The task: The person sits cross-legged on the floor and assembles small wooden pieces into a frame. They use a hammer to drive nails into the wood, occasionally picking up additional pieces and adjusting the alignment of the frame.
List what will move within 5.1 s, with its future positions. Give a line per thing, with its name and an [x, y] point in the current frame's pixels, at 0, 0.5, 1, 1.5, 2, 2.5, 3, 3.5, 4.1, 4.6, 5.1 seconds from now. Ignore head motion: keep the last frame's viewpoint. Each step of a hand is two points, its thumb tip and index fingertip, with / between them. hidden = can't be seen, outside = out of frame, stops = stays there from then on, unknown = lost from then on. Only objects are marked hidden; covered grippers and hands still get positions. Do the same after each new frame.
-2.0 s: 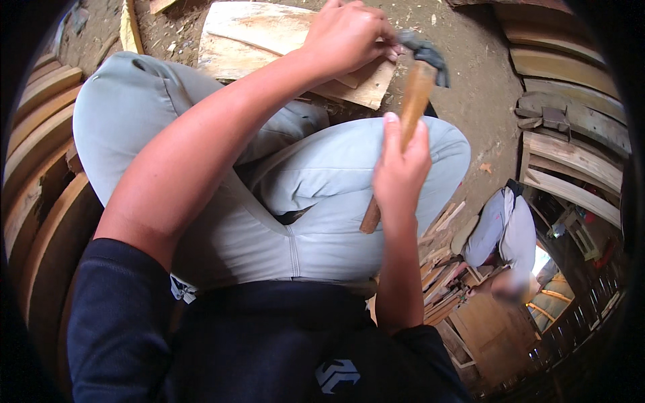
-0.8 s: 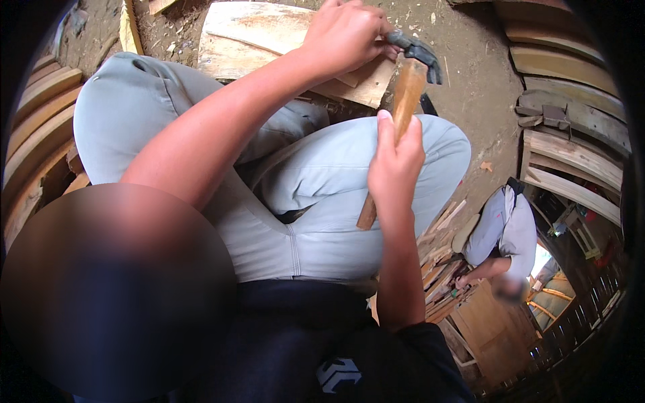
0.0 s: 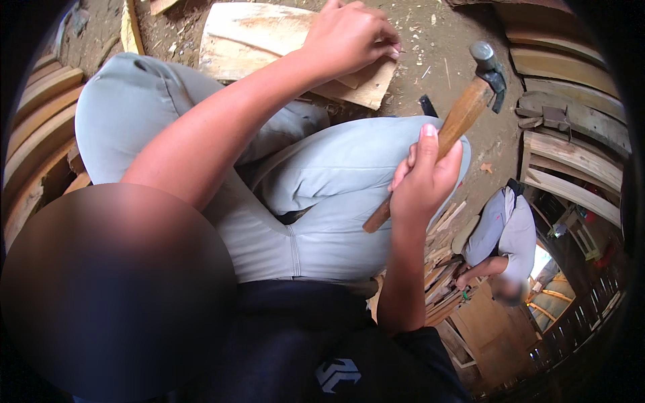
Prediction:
claw hammer with wooden handle: [457, 121] [456, 166] [454, 160] [454, 119] [450, 121] [453, 123] [430, 84] [429, 82] [423, 78] [426, 74] [429, 78]
small metal nail: hidden [434, 63] [435, 71] [427, 74] [417, 89] [408, 101] [383, 75] [390, 71] [390, 68] hidden hidden
left hand: [395, 53]/[390, 45] [428, 71]/[435, 56] [432, 83]/[436, 61] [423, 77]/[421, 66] [397, 95]/[410, 74] [372, 70]/[386, 53] [368, 66]/[381, 47] [369, 65]/[381, 48] [380, 78]/[391, 60] [391, 75]/[392, 66] [392, 76]/[393, 69]
right hand: [427, 129]/[422, 136] [435, 172]/[433, 179] [434, 164]/[436, 168] [436, 91]/[441, 107] [431, 97]/[439, 110] [425, 104]/[440, 112] [398, 72]/[414, 83] [400, 74]/[417, 84] [397, 72]/[418, 79] [394, 72]/[415, 80] [396, 74]/[414, 82]

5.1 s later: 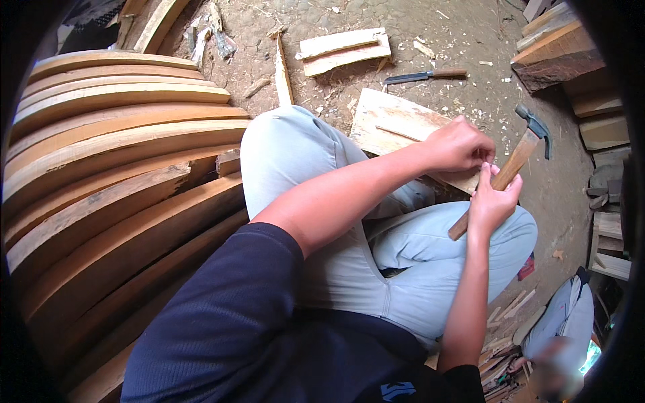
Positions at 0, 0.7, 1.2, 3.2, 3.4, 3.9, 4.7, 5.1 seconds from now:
claw hammer with wooden handle: [510, 167] [511, 172] [515, 177] [505, 171] [504, 169] [518, 187] [520, 175] [519, 167]
small metal nail: hidden hidden hidden [484, 157] [482, 157] [505, 163] hidden hidden
left hand: [483, 166]/[485, 160] [478, 168]/[484, 160] [477, 161]/[489, 151] [480, 158]/[486, 151] [481, 160]/[487, 153] [490, 170]/[480, 169] [407, 159]/[410, 144] [399, 146]/[409, 128]
right hand: [486, 164]/[499, 171] [492, 166]/[502, 172] [495, 169]/[504, 175] [486, 164]/[495, 170] [484, 160]/[495, 167] [512, 169]/[520, 181] [509, 167]/[514, 179] [506, 162]/[512, 174]

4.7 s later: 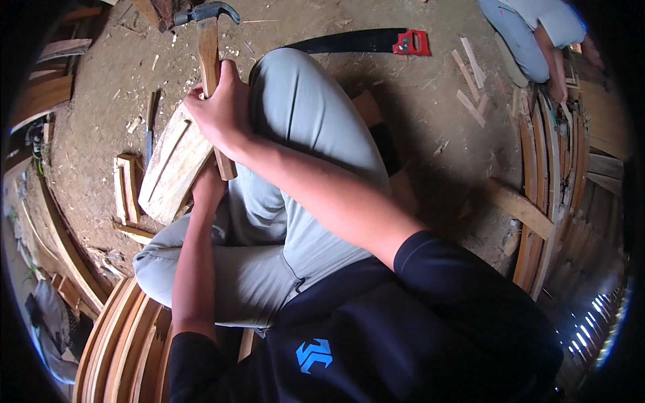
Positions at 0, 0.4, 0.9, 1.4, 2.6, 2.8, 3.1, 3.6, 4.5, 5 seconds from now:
claw hammer with wooden handle: [211, 73] [197, 79] [228, 63] [229, 61] [226, 62] [225, 61] [212, 73] [204, 89] stops
small metal nail: hidden hidden [187, 83] [190, 81] [190, 84] [194, 85] [187, 97] [190, 115] stops
thin yellowish wooden strip: hidden hidden hidden hidden [150, 123] [169, 133] [171, 139] [176, 149] stops
left hand: [221, 161]/[214, 151] [217, 159]/[206, 143] [224, 173]/[223, 169] [217, 176]/[215, 172] [151, 133]/[149, 125] [171, 138]/[172, 132] [174, 133]/[173, 130] [181, 135]/[177, 137] stops
right hand: [196, 92]/[213, 82] [185, 100]/[203, 87] [200, 73]/[221, 68] [198, 75]/[219, 70] [198, 73]/[218, 68] [195, 79]/[217, 66] [188, 90]/[206, 74] [191, 105]/[200, 93] stops

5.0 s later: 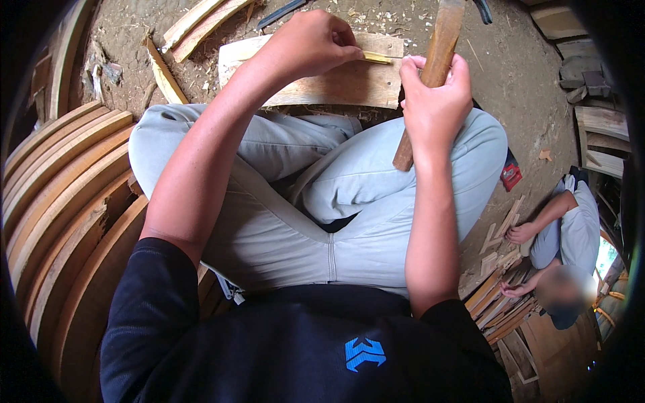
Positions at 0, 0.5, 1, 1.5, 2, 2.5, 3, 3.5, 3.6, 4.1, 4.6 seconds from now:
left hand: [362, 54]/[348, 45] [360, 56]/[349, 46] [358, 54]/[347, 46] [359, 55]/[347, 46] [359, 54]/[348, 43] [358, 57]/[352, 47] [351, 54]/[347, 46] stops

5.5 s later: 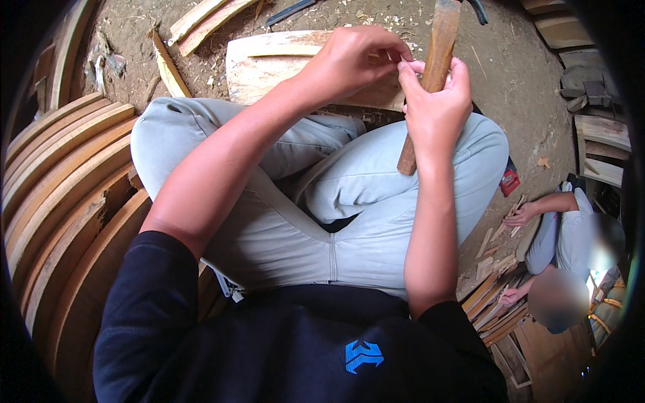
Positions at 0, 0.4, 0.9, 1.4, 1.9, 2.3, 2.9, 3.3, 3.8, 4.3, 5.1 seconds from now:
claw hammer with wooden handle: [435, 69] [442, 70] [416, 64] [416, 64] [416, 64] [416, 64] [415, 64] [418, 64] [473, 136] [446, 116] [431, 116]
small metal nail: [402, 59] [394, 54] [391, 54] [389, 54] [389, 54] [390, 54] [389, 53] [392, 54] [396, 54] stops
thin yellowish wooden strip: [314, 50] [314, 50] [314, 50] [314, 50] [314, 50] [314, 50] [314, 50] [314, 50] [314, 50] [292, 57] [292, 56]
left hand: [398, 67]/[406, 55] [389, 59]/[391, 52] [384, 54]/[384, 48] [384, 55]/[384, 47] [385, 55]/[385, 48] [387, 57]/[387, 51] [382, 55]/[383, 50] [382, 55]/[384, 50] [392, 58]/[392, 49] [399, 59]/[395, 48] [399, 58]/[396, 47]
right hand: [403, 64]/[428, 61] [414, 64]/[432, 65] [399, 61]/[418, 60] [399, 63]/[417, 60] [400, 62]/[418, 60] [400, 60]/[417, 59] [401, 62]/[418, 58] [401, 60]/[418, 58] [460, 143]/[461, 139] [432, 133]/[453, 117] [419, 132]/[444, 116]

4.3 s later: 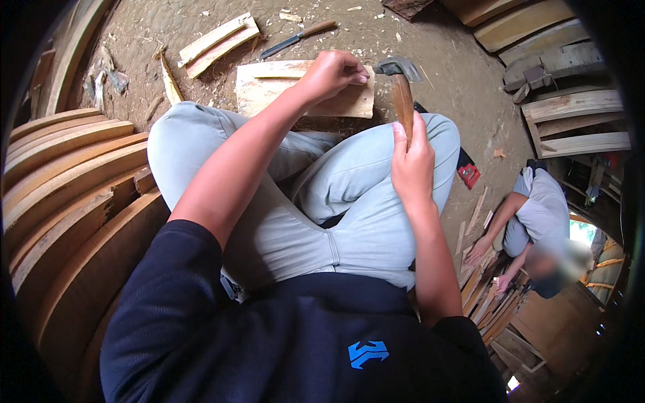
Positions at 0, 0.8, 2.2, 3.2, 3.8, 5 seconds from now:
claw hammer with wooden handle: [405, 113] [394, 115] [402, 119] [394, 115] [400, 107] [394, 82]
right hand: [397, 125]/[410, 114] [387, 127]/[404, 114] [394, 130]/[408, 119] [389, 125]/[401, 111] [383, 109]/[396, 105] [368, 72]/[381, 78]

